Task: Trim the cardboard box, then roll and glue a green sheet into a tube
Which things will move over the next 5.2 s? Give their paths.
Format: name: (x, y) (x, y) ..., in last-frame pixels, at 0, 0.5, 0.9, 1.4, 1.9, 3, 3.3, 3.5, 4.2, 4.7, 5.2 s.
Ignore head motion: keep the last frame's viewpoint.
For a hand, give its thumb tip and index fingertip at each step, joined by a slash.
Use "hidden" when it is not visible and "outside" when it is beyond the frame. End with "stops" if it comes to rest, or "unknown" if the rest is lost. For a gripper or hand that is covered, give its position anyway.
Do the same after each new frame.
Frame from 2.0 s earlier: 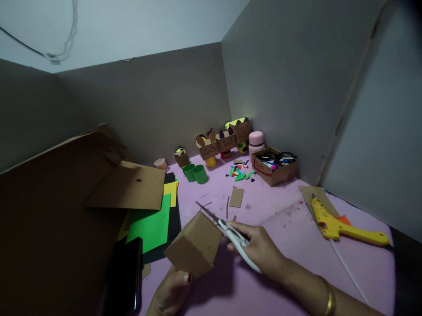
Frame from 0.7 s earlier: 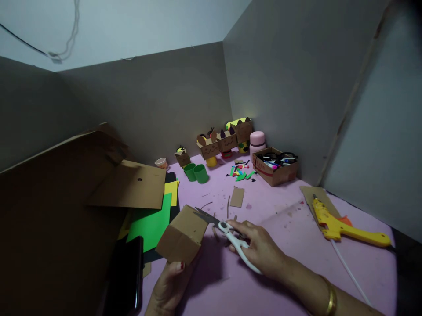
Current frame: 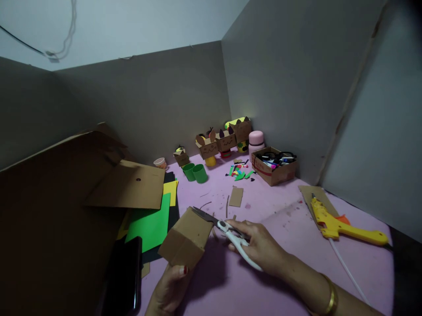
small brown cardboard box: (187, 239) (186, 239) (185, 239) (187, 239) (181, 230) (184, 236) (184, 233) (183, 238) (185, 249) (182, 240) (184, 237)
white-handled scissors: (226, 228) (227, 229) (226, 229) (226, 229) (229, 224) (226, 232) (230, 228) (224, 234) (218, 254) (223, 238) (221, 242)
left hand: (185, 266)/(184, 235) (186, 266)/(185, 234) (184, 266)/(182, 234) (185, 267)/(187, 234) (192, 254)/(179, 229) (169, 252)/(176, 228) (176, 250)/(172, 227) (177, 254)/(165, 227) (167, 240)/(180, 238) (179, 251)/(170, 228) (182, 249)/(171, 227)
right hand: (232, 248)/(222, 227) (236, 249)/(223, 227) (233, 246)/(223, 227) (232, 248)/(223, 226) (229, 243)/(224, 219) (224, 255)/(219, 229) (225, 245)/(224, 243) (227, 249)/(230, 255) (220, 286)/(209, 251) (226, 264)/(217, 232) (227, 266)/(217, 233)

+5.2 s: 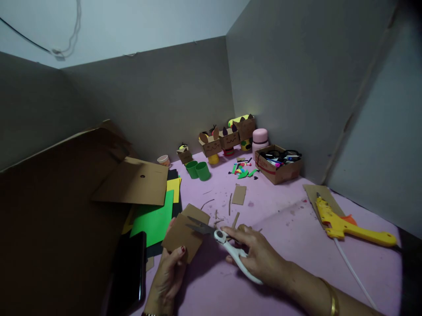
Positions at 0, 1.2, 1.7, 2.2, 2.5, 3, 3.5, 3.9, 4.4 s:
small brown cardboard box: (187, 233) (189, 233) (193, 235) (186, 231) (185, 233) (176, 239) (174, 241) (183, 241) (177, 239)
white-handled scissors: (224, 239) (223, 238) (225, 235) (230, 225) (229, 229) (225, 232) (225, 236) (227, 233) (224, 242)
left hand: (185, 245)/(174, 223) (188, 246)/(177, 224) (193, 248)/(184, 225) (175, 242)/(174, 226) (174, 241)/(176, 229) (158, 240)/(182, 227) (165, 241)/(188, 235) (167, 248)/(170, 235) (168, 245)/(160, 221)
right hand: (229, 262)/(220, 230) (227, 262)/(219, 236) (231, 255)/(221, 229) (230, 245)/(224, 221) (230, 251)/(224, 221) (230, 256)/(222, 228) (230, 258)/(221, 230) (232, 255)/(221, 230) (234, 260)/(220, 233)

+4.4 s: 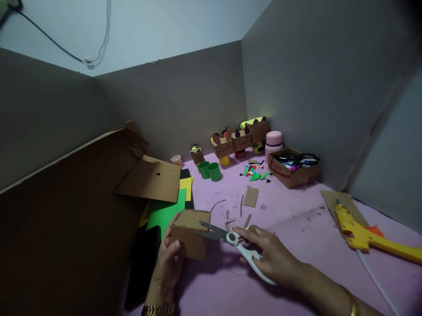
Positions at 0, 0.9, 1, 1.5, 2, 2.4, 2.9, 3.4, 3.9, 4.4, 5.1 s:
small brown cardboard box: (191, 233) (194, 235) (195, 234) (194, 234) (195, 234) (195, 234) (195, 235) (194, 234) (196, 222) (203, 228) (210, 235)
white-handled scissors: (235, 241) (234, 242) (235, 243) (234, 243) (235, 245) (235, 244) (235, 245) (237, 232) (240, 224) (239, 228) (239, 228)
left hand: (183, 238)/(175, 215) (185, 237)/(175, 213) (185, 237)/(175, 213) (185, 236)/(175, 212) (186, 237)/(176, 211) (186, 237)/(176, 212) (186, 237)/(176, 212) (187, 237)/(175, 211) (201, 242)/(182, 228) (210, 241)/(193, 218) (190, 227)/(189, 220)
right hand: (246, 259)/(232, 232) (247, 259)/(231, 234) (245, 262)/(231, 235) (242, 266)/(229, 237) (243, 268)/(229, 239) (243, 267)/(229, 240) (242, 268)/(229, 241) (241, 254)/(232, 229) (242, 246)/(236, 221) (243, 250)/(234, 225) (244, 250)/(235, 228)

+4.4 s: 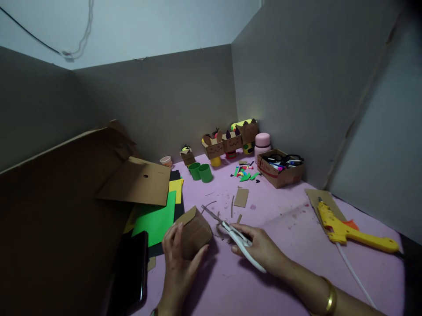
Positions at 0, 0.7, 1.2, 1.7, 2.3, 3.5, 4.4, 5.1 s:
small brown cardboard box: (194, 233) (200, 239) (205, 238) (195, 238) (189, 235) stops
white-handled scissors: (230, 230) (230, 230) (229, 236) (227, 240) (224, 247) (226, 246) (226, 246) (226, 243)
left hand: (200, 245)/(183, 223) (179, 232)/(178, 224) (197, 237)/(189, 220) (185, 241)/(174, 222) (179, 240)/(166, 222) (183, 241)/(174, 223) (186, 243)/(174, 222) (182, 242)/(173, 223)
right hand: (234, 252)/(225, 227) (235, 252)/(226, 230) (231, 258)/(222, 232) (234, 265)/(222, 231) (241, 263)/(221, 235) (243, 259)/(224, 238) (247, 260)/(225, 237) (249, 257)/(224, 233)

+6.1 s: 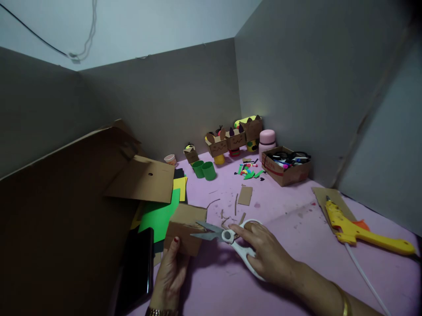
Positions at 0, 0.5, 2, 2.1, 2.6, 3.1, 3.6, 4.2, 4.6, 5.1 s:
small brown cardboard box: (186, 229) (197, 229) (181, 227) (182, 227) (203, 231) (207, 232) stops
left hand: (181, 233)/(174, 222) (193, 237)/(182, 216) (180, 232)/(162, 215) (181, 232)/(162, 216) (200, 238)/(187, 217) (202, 240)/(195, 217) stops
right hand: (251, 255)/(228, 229) (247, 253)/(227, 231) (247, 252)/(228, 231) (246, 253)/(228, 230) (245, 249)/(229, 226) (247, 249)/(229, 226) (255, 249)/(229, 228) (252, 248)/(230, 231) (256, 253)/(229, 228) (255, 247)/(230, 227)

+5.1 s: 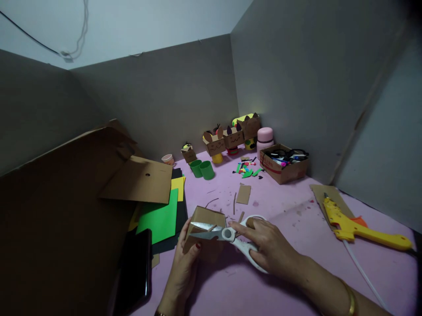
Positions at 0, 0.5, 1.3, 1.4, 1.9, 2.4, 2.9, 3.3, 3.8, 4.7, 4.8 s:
small brown cardboard box: (204, 233) (205, 234) (208, 235) (208, 235) (201, 229) (217, 239) (199, 238) (190, 238) stops
white-handled scissors: (231, 235) (231, 236) (231, 238) (231, 238) (241, 226) (242, 226) (241, 220) (232, 231) stops
left hand: (199, 242)/(192, 218) (200, 244)/(192, 217) (203, 247)/(195, 218) (202, 246)/(194, 217) (196, 239)/(182, 218) (192, 234)/(195, 234) (195, 248)/(190, 224) (184, 249)/(178, 227) (184, 251)/(175, 227) stops
right hand: (254, 246)/(228, 227) (253, 247)/(228, 227) (253, 248)/(229, 231) (250, 248)/(229, 232) (235, 244)/(229, 220) (235, 237)/(231, 214) (236, 237)/(233, 211) (239, 254)/(227, 224) (242, 253)/(227, 229) (240, 250)/(228, 227) (240, 249)/(228, 226)

